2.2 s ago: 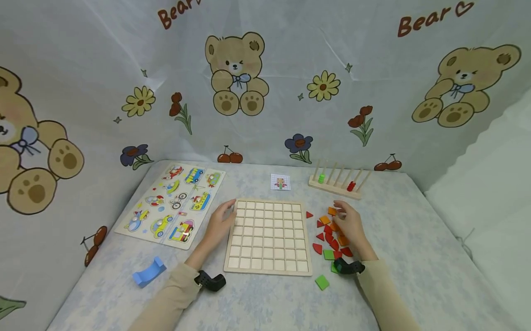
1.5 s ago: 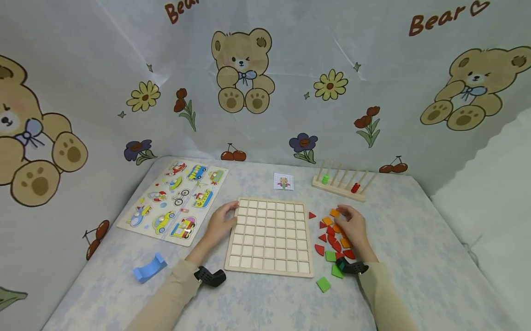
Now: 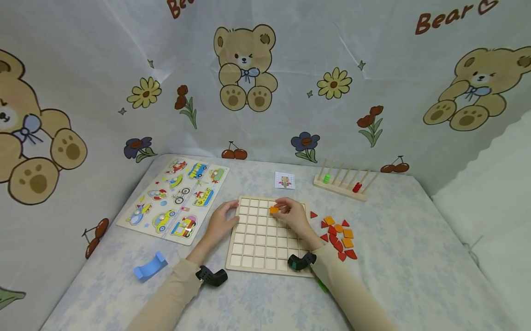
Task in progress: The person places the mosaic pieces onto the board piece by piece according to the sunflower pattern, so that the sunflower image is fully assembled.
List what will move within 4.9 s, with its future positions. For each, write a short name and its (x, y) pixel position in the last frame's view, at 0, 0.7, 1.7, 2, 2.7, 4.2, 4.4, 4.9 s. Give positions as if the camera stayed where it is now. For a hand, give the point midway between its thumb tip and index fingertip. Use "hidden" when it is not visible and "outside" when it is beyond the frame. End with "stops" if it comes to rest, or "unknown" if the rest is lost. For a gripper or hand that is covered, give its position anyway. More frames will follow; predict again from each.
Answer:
red triangle tile: (345, 223) (345, 223) (345, 223) (345, 222) (314, 212) (282, 212) stops
red triangle tile: (313, 214) (313, 214) (313, 214) (313, 214) hidden (313, 214) (313, 213) (290, 207)
right hand: (278, 208) (276, 210) (340, 212) (350, 219) (318, 210) (314, 209) (314, 209) (291, 205)

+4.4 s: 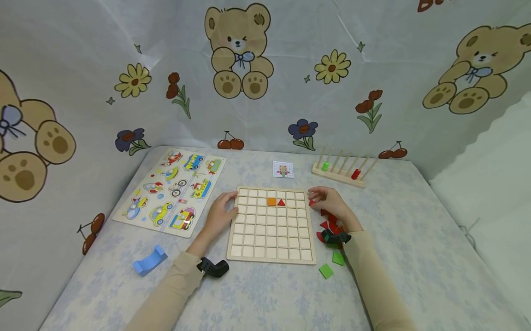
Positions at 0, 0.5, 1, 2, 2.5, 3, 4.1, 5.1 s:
red triangle tile: (312, 202) (289, 197) (263, 200) stops
round orange tile: hidden hidden hidden hidden (338, 214) (297, 207) (272, 211) (272, 211)
right hand: (313, 198) (290, 195) (264, 198) (326, 203) (341, 212) (299, 205) (314, 201) (332, 205)

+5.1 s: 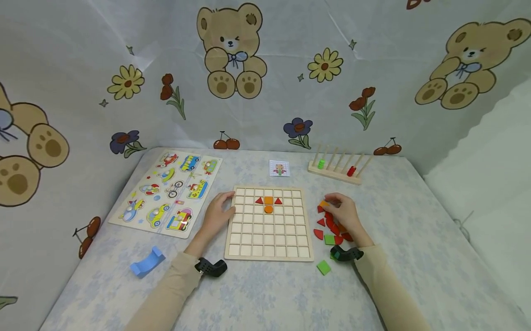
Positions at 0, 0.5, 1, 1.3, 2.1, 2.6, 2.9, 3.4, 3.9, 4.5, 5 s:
orange square tile: (324, 205) (327, 203) (284, 209) (279, 210) stops
orange square tile: (344, 217) (344, 217) (344, 217) (344, 217) (344, 217) (342, 211) (305, 204) (257, 209) stops
right hand: (328, 202) (331, 201) (286, 208) (280, 209) (348, 215) (344, 211) (306, 204) (259, 208) (260, 208) (305, 205) (347, 224)

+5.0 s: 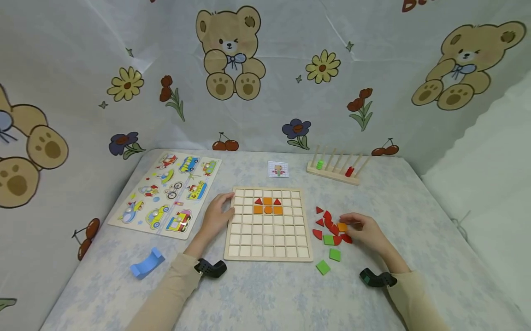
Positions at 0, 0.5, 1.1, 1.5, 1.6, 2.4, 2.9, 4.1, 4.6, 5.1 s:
orange square tile: (343, 227) (335, 215) (269, 217) stops
red triangle tile: (319, 211) (319, 211) (319, 211) (319, 211) (319, 211) (319, 208) (279, 216) stops
red triangle tile: (320, 222) (320, 222) (320, 222) (320, 222) (320, 222) (320, 222) (320, 222) (320, 221) (275, 216) (259, 218)
right hand: (346, 224) (337, 213) (271, 216) (275, 215) (279, 213) (319, 206) (279, 215) (323, 220) (278, 214) (259, 217)

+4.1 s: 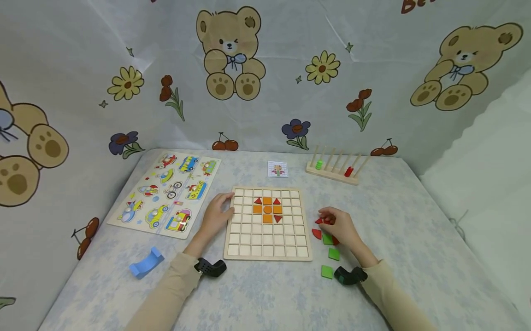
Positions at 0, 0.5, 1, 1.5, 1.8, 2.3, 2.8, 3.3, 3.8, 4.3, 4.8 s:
red triangle tile: (319, 221) (275, 216) (258, 218) stops
green square tile: (328, 239) (328, 239) (328, 239) (328, 239) (328, 239) (327, 238) (298, 225) (267, 227) stops
green square tile: (334, 255) (334, 255) (334, 255) (334, 255) (334, 255) (334, 255) (334, 255) (334, 255) (331, 252) (328, 249) (269, 237)
right hand: (322, 219) (277, 214) (258, 217) (261, 213) (295, 217) (329, 236) (298, 225) (268, 227) (309, 234) (327, 246) (269, 236)

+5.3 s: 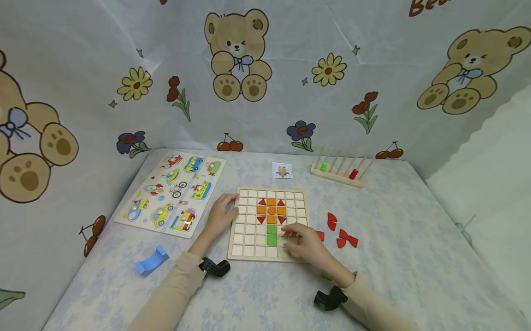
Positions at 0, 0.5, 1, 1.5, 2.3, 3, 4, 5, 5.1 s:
green square tile: (326, 276) (328, 272) (288, 250) (272, 251) stops
red quarter-circle tile: (321, 235) (321, 235) (321, 235) (321, 235) (319, 234) (319, 233) (302, 228) (283, 231) (283, 231)
right hand: (286, 240) (324, 268) (285, 251) (270, 252) (318, 232) (320, 234) (305, 227) (329, 213) (333, 214)

